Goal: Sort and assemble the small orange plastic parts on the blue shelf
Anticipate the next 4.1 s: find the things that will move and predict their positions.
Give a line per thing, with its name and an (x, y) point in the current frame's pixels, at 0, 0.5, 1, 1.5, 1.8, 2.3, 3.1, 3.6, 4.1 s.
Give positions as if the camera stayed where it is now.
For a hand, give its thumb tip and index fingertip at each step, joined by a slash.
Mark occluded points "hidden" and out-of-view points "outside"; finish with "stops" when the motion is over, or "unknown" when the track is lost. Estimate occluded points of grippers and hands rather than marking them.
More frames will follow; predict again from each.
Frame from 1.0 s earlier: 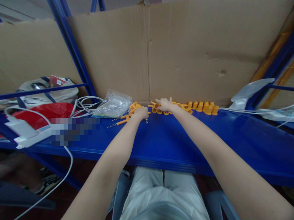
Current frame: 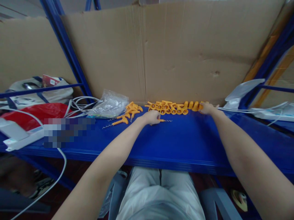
orange T-handle corkscrew: (160, 120) (158, 121) (158, 121) (158, 120) (159, 119) (160, 116) (162, 113) stops
orange plastic corkscrew sleeve: hidden hidden hidden (193, 114) (190, 114) (177, 116) (175, 114) (175, 113) (175, 111)
left hand: (156, 121)/(157, 122) (158, 121)/(154, 120) (158, 121)/(154, 120) (156, 121)/(153, 121) (154, 121)/(155, 119) (155, 119)/(156, 116) (159, 117)/(159, 111) stops

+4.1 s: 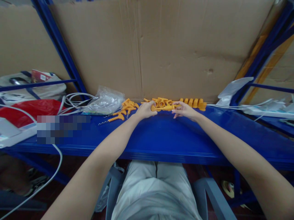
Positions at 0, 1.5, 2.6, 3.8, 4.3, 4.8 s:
orange T-handle corkscrew: (157, 109) (158, 109) (158, 108) (178, 99) (177, 101) (176, 102)
orange plastic corkscrew sleeve: (170, 108) (169, 107) (169, 107) (184, 103) (183, 105) (184, 107)
left hand: (154, 112)/(155, 106) (155, 111)/(155, 106) (155, 111)/(156, 106) (156, 111)/(157, 112) (157, 112)/(158, 114) (158, 113)/(158, 114)
right hand: (170, 110)/(171, 105) (169, 108)/(170, 107) (171, 103)/(172, 108) (185, 106)/(181, 102) (185, 108)/(179, 102) (184, 107)/(176, 102)

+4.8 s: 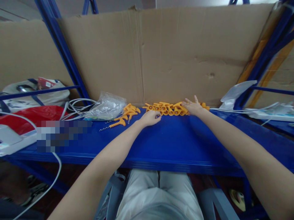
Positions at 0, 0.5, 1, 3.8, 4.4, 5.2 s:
orange T-handle corkscrew: (117, 123) (117, 123) (117, 123) (136, 119) (138, 119) (156, 118)
orange plastic corkscrew sleeve: hidden hidden hidden (196, 115) (194, 115) (179, 117)
left hand: (160, 118)/(160, 119) (160, 118)/(160, 119) (160, 118)/(160, 120) (135, 117)/(137, 115) (133, 119)/(136, 119) (151, 118)/(155, 116)
right hand: (186, 112)/(178, 106) (185, 107)/(179, 103) (187, 106)/(184, 104) (192, 116)/(195, 114) (192, 117)/(194, 116) (178, 120)/(176, 118)

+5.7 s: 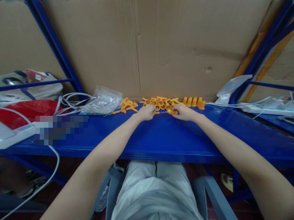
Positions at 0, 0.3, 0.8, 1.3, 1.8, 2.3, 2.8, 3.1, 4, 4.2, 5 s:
orange T-handle corkscrew: (156, 112) (157, 112) (160, 113) (160, 111) (161, 109) stops
orange plastic corkscrew sleeve: (172, 112) (171, 112) (170, 112) (170, 112) (168, 109) stops
left hand: (152, 113)/(154, 113) (153, 113)/(155, 113) (159, 113)/(160, 113) (158, 112)/(160, 112) (158, 110)/(159, 111) stops
right hand: (172, 115)/(171, 113) (171, 115)/(170, 113) (171, 114)/(168, 112) (170, 113)/(166, 111) (169, 111)/(163, 107) (171, 113)/(167, 106) (169, 105)/(172, 110) (169, 105)/(169, 108) (168, 109)/(168, 107) (168, 111)/(169, 108) (168, 109)/(171, 111)

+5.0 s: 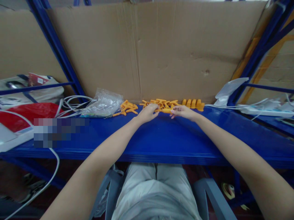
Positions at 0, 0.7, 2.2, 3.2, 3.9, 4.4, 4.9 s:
orange T-handle corkscrew: (159, 110) (177, 95) (172, 100) stops
orange plastic corkscrew sleeve: (167, 111) (187, 98) (177, 104) stops
orange T-handle corkscrew: (131, 111) (135, 112) (138, 114) (148, 115) (150, 115) (156, 115) (156, 114)
orange plastic corkscrew sleeve: (201, 107) (201, 107) (201, 107) (201, 107) (200, 108) (200, 108) (193, 112)
left hand: (157, 112)/(158, 112) (136, 111)/(135, 107) (138, 115)/(138, 110) (145, 114)/(146, 115) (146, 116)/(148, 117) (155, 115)/(155, 115) (156, 114)/(155, 115)
right hand: (167, 111)/(170, 113) (185, 101)/(186, 95) (180, 108)/(173, 102) (177, 113)/(172, 101) unknown

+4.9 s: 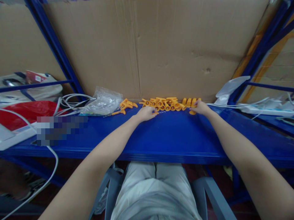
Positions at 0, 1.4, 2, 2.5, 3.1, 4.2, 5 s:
orange plastic corkscrew sleeve: (193, 111) (168, 113) (168, 111) (170, 111) (170, 110) (168, 109) (168, 109)
left hand: (156, 113)/(155, 114) (159, 114)/(159, 114) (159, 111)/(161, 110) (153, 112)/(161, 106) (155, 112)/(156, 110) stops
right hand: (190, 109)/(191, 107) (168, 114)/(164, 111) (165, 113)/(163, 110) (165, 113)/(164, 110) (167, 113)/(164, 109) (169, 113)/(166, 105) (168, 109)/(167, 107)

